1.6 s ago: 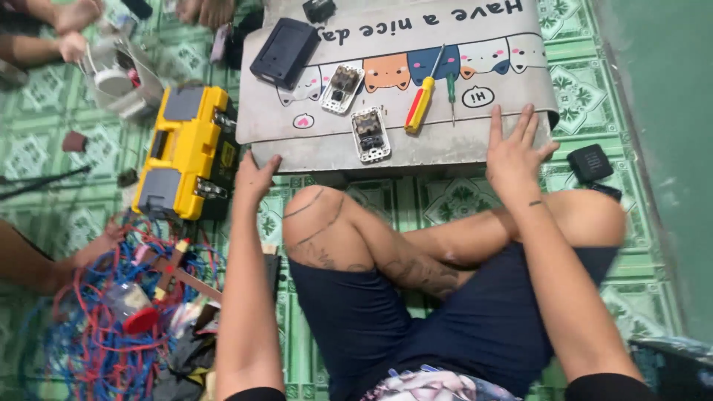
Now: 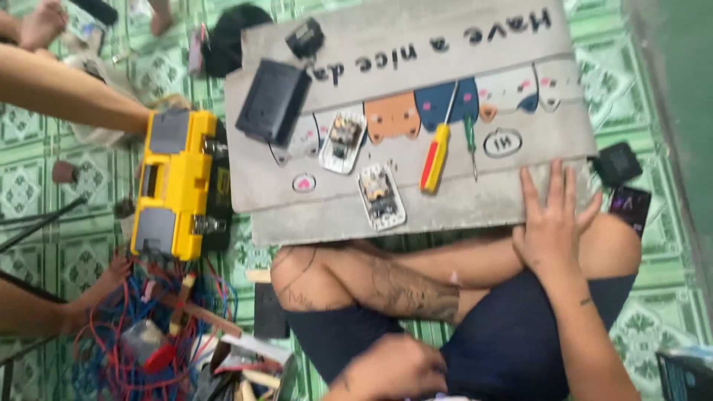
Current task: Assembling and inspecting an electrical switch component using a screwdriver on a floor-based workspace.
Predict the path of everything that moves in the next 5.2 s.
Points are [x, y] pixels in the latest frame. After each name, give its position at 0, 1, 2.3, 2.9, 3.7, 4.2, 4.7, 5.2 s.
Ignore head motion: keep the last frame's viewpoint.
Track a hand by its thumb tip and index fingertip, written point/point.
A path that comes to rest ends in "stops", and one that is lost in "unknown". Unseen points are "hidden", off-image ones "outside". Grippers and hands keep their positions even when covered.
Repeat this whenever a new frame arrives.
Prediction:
white switch module with blue wire: [381, 196] [381, 196] [389, 174] [411, 183] [410, 180] [393, 171] stops
yellow and red screwdriver: [438, 145] [438, 145] [434, 122] [438, 123] [443, 128] [447, 136] [445, 124] [445, 124]
small green screwdriver: [470, 143] [470, 143] [470, 143] [470, 143] hidden hidden [478, 140] [493, 125]
left hand: [432, 372]/[430, 370] [350, 214]/[360, 206] [388, 199]/[383, 156] [410, 199]/[408, 149] [414, 192]/[419, 138] [401, 180]/[402, 152] [390, 162]/[410, 149] [390, 152]/[408, 130]
right hand: [524, 228]/[523, 168] [476, 181]/[479, 139] [421, 179]/[414, 141] [436, 151]/[420, 137] [436, 153]/[427, 141] [458, 143]/[435, 125] [493, 139]/[481, 133] [504, 128]/[495, 119]

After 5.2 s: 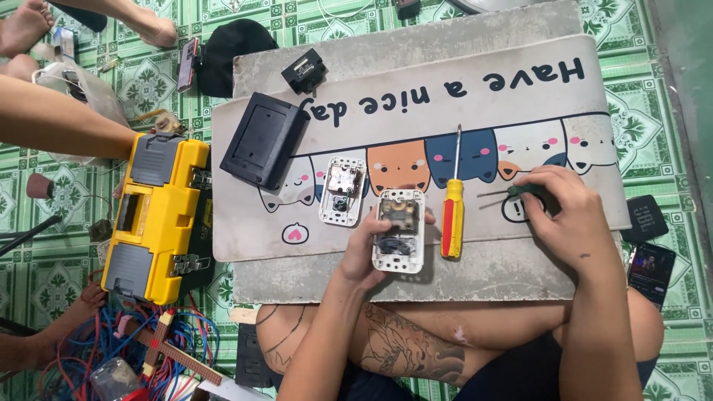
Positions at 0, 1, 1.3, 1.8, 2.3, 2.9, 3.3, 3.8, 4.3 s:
white switch module with blue wire: [399, 231] [419, 145] [419, 145] [419, 145] [419, 145] [419, 145] [419, 145] [410, 156] [419, 179]
white switch module: [342, 190] [359, 191] [349, 185] [359, 221] [384, 227] [333, 190] [332, 196] stops
small green screwdriver: [515, 192] [546, 172] [518, 186] [474, 207] [483, 200] [484, 198] [484, 197] [482, 197] [498, 190]
left hand: [395, 224]/[416, 193] [365, 172]/[355, 145] [358, 198]/[334, 156] [358, 235]/[360, 182] [388, 247]/[384, 194] [344, 202]/[318, 161] [422, 189]/[385, 143] [417, 192]/[401, 170] [398, 214]/[407, 167]
right hand: [526, 196]/[517, 184] [559, 182]/[549, 168] [458, 240]/[459, 208] [463, 232]/[459, 198] [484, 207]/[472, 185] [486, 204]/[476, 190] [484, 204]/[476, 189] [486, 205]/[475, 191] [499, 193]/[485, 174]

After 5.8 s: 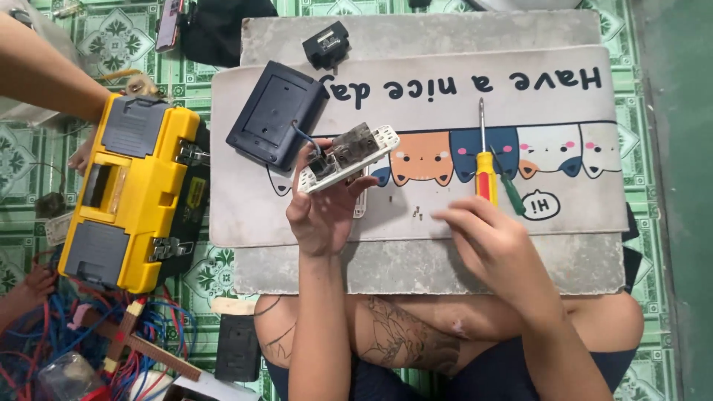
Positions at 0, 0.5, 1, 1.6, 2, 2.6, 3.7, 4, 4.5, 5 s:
white switch module with blue wire: [349, 156] [356, 170] [461, 196] [483, 227] [481, 224] [482, 216] [487, 216] [479, 216] [482, 228] [465, 226]
tiny metal screw: [417, 212] [418, 215] [531, 229] [526, 220] [517, 227] [517, 225] [518, 220] [515, 218] hidden hidden
left hand: [301, 194]/[325, 139] [307, 188]/[333, 144] [429, 204]/[437, 174] [480, 221]/[479, 208] [486, 226]/[474, 208] [488, 236]/[469, 203] [502, 250]/[481, 197] [503, 254]/[474, 198] [503, 270]/[493, 203] [485, 263]/[461, 204]
right hand: [452, 231]/[439, 225] [424, 214]/[418, 209] [528, 231]/[536, 226] [521, 224]/[524, 228] [516, 232]/[516, 234] [514, 238]/[519, 233] [516, 228]/[516, 228] [512, 221]/[511, 226] [497, 243]/[511, 245] [532, 195]/[536, 198]

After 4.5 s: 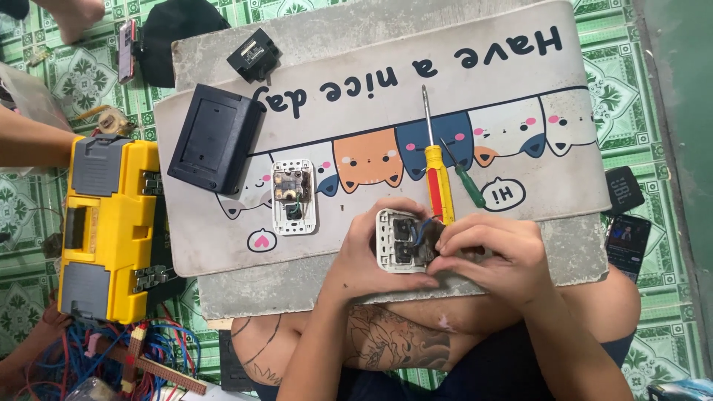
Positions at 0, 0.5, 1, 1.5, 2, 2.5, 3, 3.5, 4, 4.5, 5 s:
white switch module with blue wire: [408, 241] [403, 235] [382, 225] [395, 218] [408, 223] [404, 222] [404, 220] [400, 217] stops
small green screwdriver: [465, 178] [463, 177] [474, 178] [517, 198] [470, 247] [467, 240] [460, 243] [444, 238] [456, 232] [450, 234] [449, 242]
left hand: [437, 283]/[419, 211] [423, 275]/[404, 208] [376, 226]/[393, 203] [426, 241]/[406, 189] [441, 247]/[421, 194] [441, 246]/[418, 190] [439, 243]/[415, 189] [435, 237]/[410, 187] [437, 236]/[406, 189] [446, 241]/[409, 186] [445, 241]/[408, 185]
right hand: [425, 256]/[440, 256] [472, 192]/[477, 194] [481, 189]/[474, 167] [532, 210]/[547, 189] [482, 261]/[490, 240] [470, 246]/[484, 233] [456, 265]/[470, 241] [445, 259]/[453, 240] [464, 249]/[472, 216] [458, 251]/[451, 237] [450, 254]/[452, 248]

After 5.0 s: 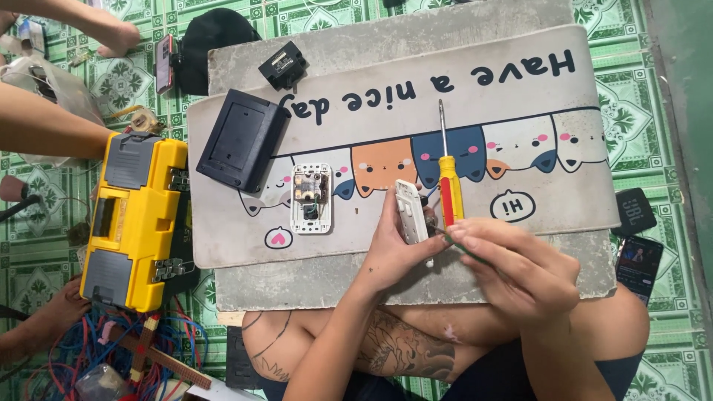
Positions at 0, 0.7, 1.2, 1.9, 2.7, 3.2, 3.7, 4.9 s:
white switch module with blue wire: [412, 217] [413, 217] [409, 218] [339, 234] [362, 263] [359, 222] [344, 230] [338, 232]
small green screwdriver: [459, 244] [460, 235] [451, 238] [430, 243] [426, 260] [405, 230] [384, 254] [411, 273]
left hand: [455, 244]/[421, 190] [455, 244]/[421, 192] [453, 245]/[412, 194] [393, 238]/[321, 219] [365, 277]/[349, 255] [378, 262]/[343, 224] [326, 224]/[339, 159] [336, 280]/[324, 239]
right hand: [460, 250]/[461, 245] [459, 238]/[466, 232] [463, 247]/[467, 253] [446, 263]/[454, 250] [430, 274]/[406, 255] [418, 246]/[403, 225] [399, 264]/[386, 246] [396, 281]/[394, 262]

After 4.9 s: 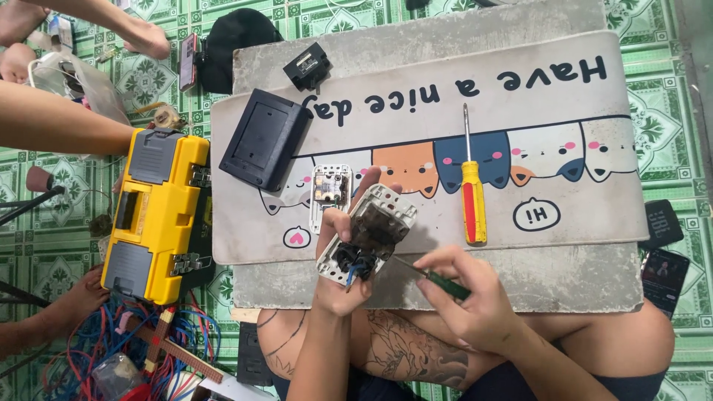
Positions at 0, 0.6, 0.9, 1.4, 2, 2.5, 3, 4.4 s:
white switch module with blue wire: [367, 235] [371, 229] [374, 227] [375, 227] [376, 220] [377, 218] [313, 208] [427, 235]
small green screwdriver: [435, 278] [406, 264] [404, 255] [425, 272] [412, 249] [423, 254] [424, 242] [511, 254]
tiny metal screw: hidden hidden hidden hidden hidden hidden [403, 231] [463, 235]
left hand: [365, 283]/[351, 241] [373, 275]/[358, 232] [384, 267]/[361, 228] [389, 272]/[364, 228] [396, 255]/[364, 221] [388, 255]/[357, 215] [264, 230]/[295, 192] [401, 215]/[441, 201]
right hand: [418, 286]/[417, 267] [424, 277]/[406, 280] [417, 272]/[410, 253] [419, 277]/[416, 258] [420, 271]/[412, 248] [432, 261]/[410, 264] [409, 238]/[406, 229] [470, 234]/[465, 236]

